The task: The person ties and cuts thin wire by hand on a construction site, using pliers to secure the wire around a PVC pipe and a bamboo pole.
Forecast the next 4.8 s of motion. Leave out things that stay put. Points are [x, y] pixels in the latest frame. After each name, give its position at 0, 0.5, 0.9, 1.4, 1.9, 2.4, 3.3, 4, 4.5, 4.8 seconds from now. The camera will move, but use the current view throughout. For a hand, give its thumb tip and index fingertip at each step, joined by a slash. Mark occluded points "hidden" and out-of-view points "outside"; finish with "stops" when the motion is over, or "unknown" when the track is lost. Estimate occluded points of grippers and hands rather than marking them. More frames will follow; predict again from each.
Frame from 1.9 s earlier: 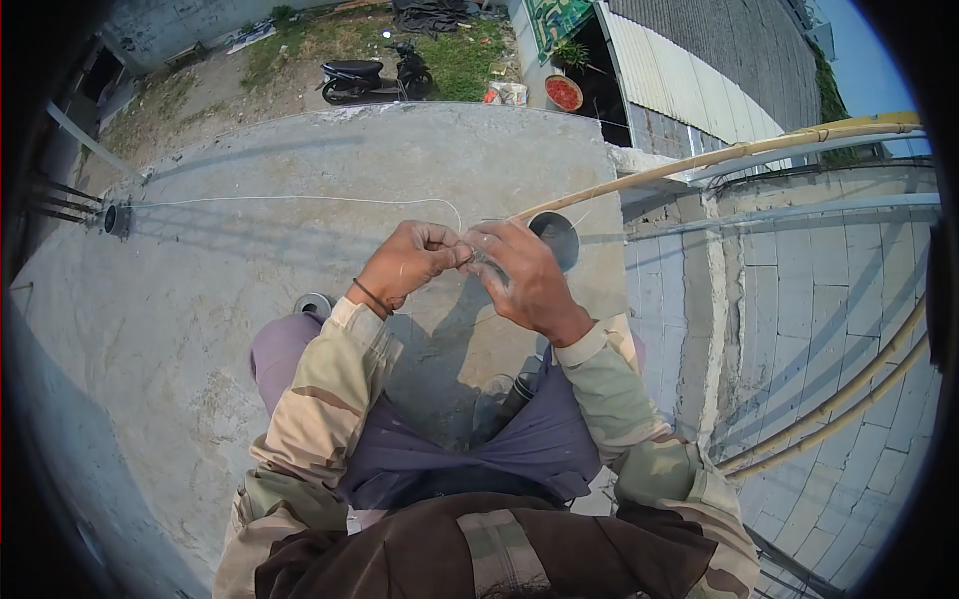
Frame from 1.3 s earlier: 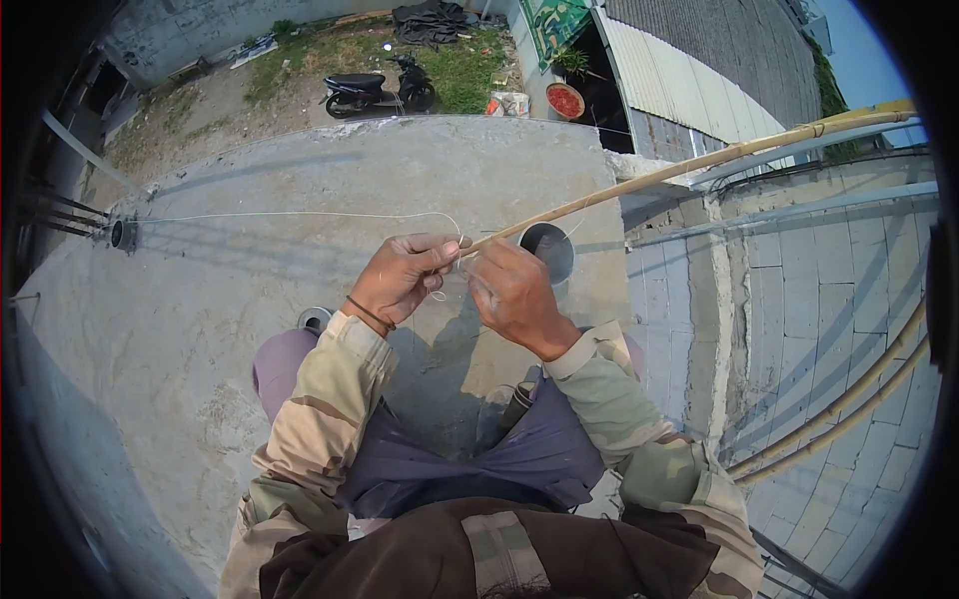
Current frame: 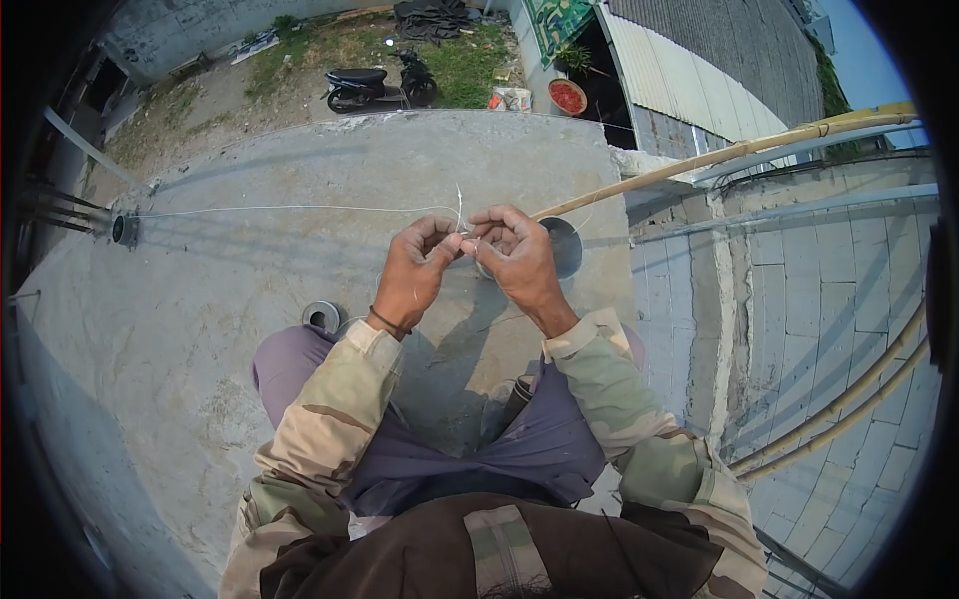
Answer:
left hand: [459, 233]/[461, 234] [454, 233]/[454, 227] [446, 233]/[444, 232] [447, 239]/[459, 246] [440, 236]/[450, 239] [444, 236]/[443, 236] [445, 230]/[448, 227] [442, 239]/[454, 248] [460, 256]/[462, 256] [439, 231]/[448, 237]
right hand: [467, 241]/[474, 236] [465, 238]/[471, 237] [461, 241]/[466, 237] [462, 238]/[467, 236] [458, 246]/[457, 233] [457, 242]/[463, 240] [466, 227]/[467, 215] [481, 216]/[487, 222] [463, 241]/[465, 225] [453, 242]/[456, 209]

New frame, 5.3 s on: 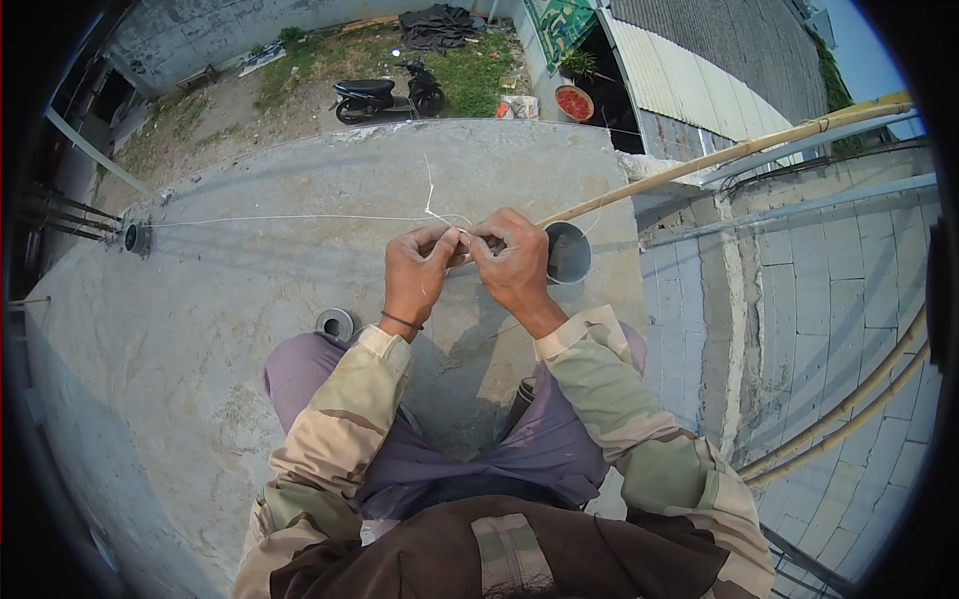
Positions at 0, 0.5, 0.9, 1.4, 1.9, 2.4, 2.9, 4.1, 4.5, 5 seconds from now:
left hand: [456, 233]/[463, 235] [447, 233]/[443, 225] [451, 230]/[458, 234] [441, 225]/[447, 234] [416, 223]/[418, 224] [441, 234]/[441, 226] [423, 225]/[420, 216] [438, 242]/[436, 234] [429, 232]/[426, 235] [433, 235]/[430, 235]
right hand: [469, 239]/[472, 234] [463, 240]/[465, 236] [468, 234]/[472, 231] [457, 229]/[456, 219] [464, 220]/[463, 223] [455, 222]/[458, 221] [479, 218]/[473, 202] [467, 243]/[453, 215] [464, 234]/[460, 215] [463, 237]/[460, 227]

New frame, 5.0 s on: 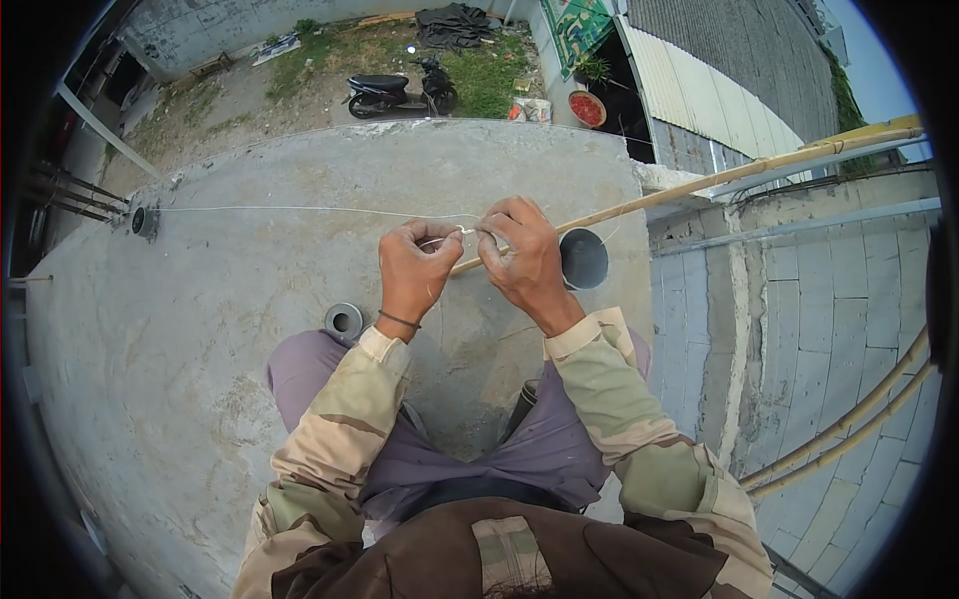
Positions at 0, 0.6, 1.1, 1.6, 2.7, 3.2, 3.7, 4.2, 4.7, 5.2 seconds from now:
left hand: [456, 234]/[453, 234] [457, 234]/[453, 237] [460, 237]/[461, 238] [462, 245]/[457, 245] [466, 244]/[461, 244] [457, 233]/[458, 233] [475, 237]/[472, 228] [467, 233]/[466, 224] [464, 230]/[470, 222] [470, 233]/[475, 230]
right hand: [488, 238]/[485, 228] [503, 223]/[499, 207] [485, 240]/[484, 230] [482, 251]/[483, 239] [480, 242]/[483, 235] [504, 222]/[510, 215] [489, 231]/[491, 225] [490, 232]/[494, 229] [495, 232]/[500, 209] [490, 232]/[487, 231]

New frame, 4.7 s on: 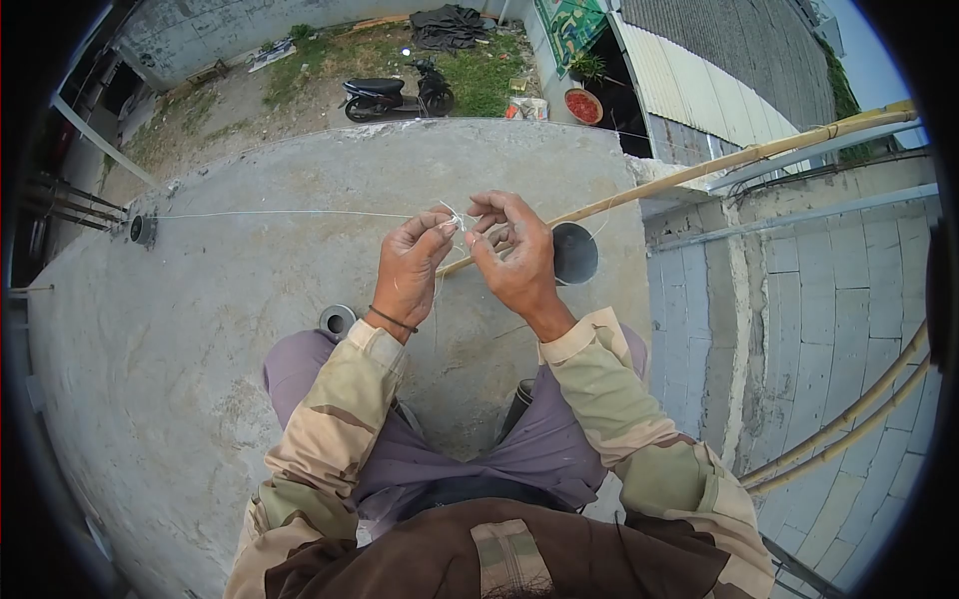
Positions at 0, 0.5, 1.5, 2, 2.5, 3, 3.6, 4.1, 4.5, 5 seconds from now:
right hand: [475, 228]/[480, 204] [471, 228]/[469, 227] [481, 230]/[479, 223] [473, 240]/[478, 236] [482, 228]/[486, 217] [481, 227]/[482, 207] [486, 227]/[489, 215] [477, 234]/[484, 221] [496, 232]/[495, 226] [479, 237]/[480, 213]

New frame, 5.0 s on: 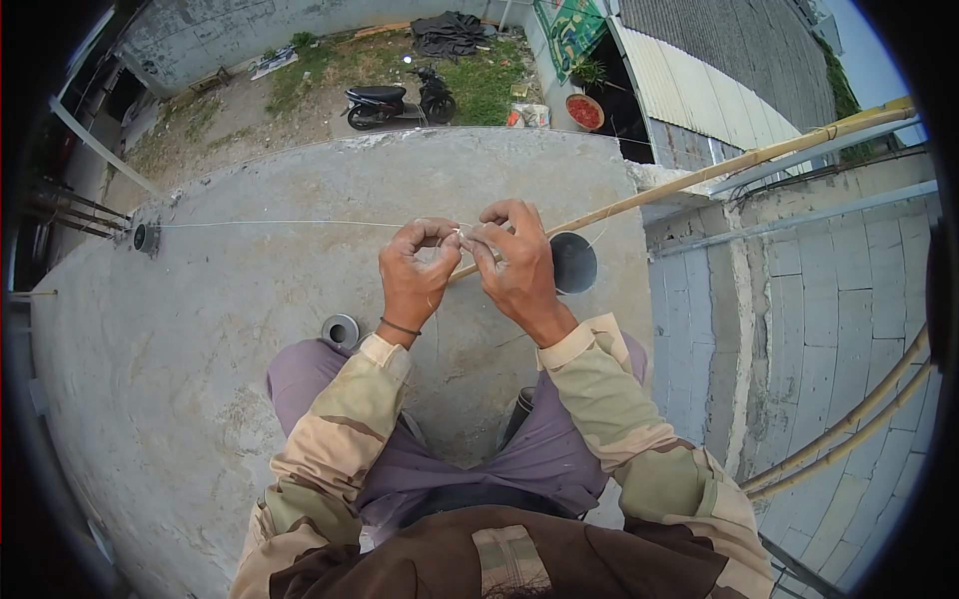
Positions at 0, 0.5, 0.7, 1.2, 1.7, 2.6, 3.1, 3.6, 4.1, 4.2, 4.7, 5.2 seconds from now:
thin white wire: [458, 234] [458, 236] [457, 236] [468, 231] [470, 235] [476, 231] [475, 241] [552, 267] [533, 295] [521, 311] [527, 378] [511, 353]
red-handled cutting pliers: hidden hidden hidden hidden hidden hidden hidden [575, 388] [575, 388] [575, 388] [576, 399] [542, 461]
left hand: [453, 238]/[452, 231] [445, 237]/[445, 233] [447, 236]/[448, 236] [448, 233]/[450, 227] [435, 244]/[446, 239] [473, 251]/[477, 249] [468, 253]/[470, 250] [540, 273]/[541, 275] [519, 301]/[516, 304] [519, 316]/[511, 320] [523, 375]/[517, 375] [506, 345]/[503, 348]
right hand: [476, 249]/[477, 225] [503, 225]/[507, 219] [467, 249]/[471, 224] [490, 229]/[489, 224] [503, 213]/[503, 212] [482, 226]/[477, 223] [485, 218]/[488, 225] [575, 253]/[573, 256] [579, 407]/[615, 388] [560, 415]/[604, 391] [567, 418]/[586, 401] [533, 526]/[541, 523]

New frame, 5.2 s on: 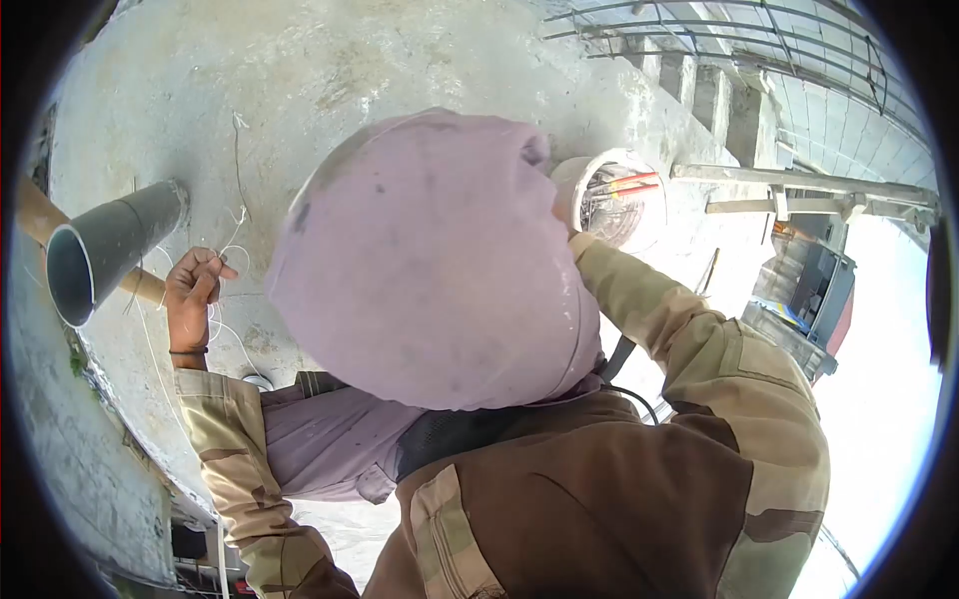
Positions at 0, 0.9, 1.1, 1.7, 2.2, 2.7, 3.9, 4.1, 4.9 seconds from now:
thin white wire: [228, 247] [256, 236] [263, 233] [176, 418] [238, 598] [228, 598] [215, 559] [218, 545] [202, 564]
red-handled cutting pliers: [437, 160] [551, 281] [519, 269] hidden [186, 543] [187, 434] [204, 458] [206, 498] [198, 495]
left hand: [215, 261]/[219, 263] [252, 240]/[256, 244] [252, 247]/[255, 249] [152, 421]/[144, 387] outside/[188, 592] outside/[162, 568] [242, 566]/[183, 541] [238, 549]/[200, 531] [209, 565]/[226, 554]
right hand: [528, 211]/[529, 195] [534, 277]/[551, 286] [518, 259]/[532, 263] unknown

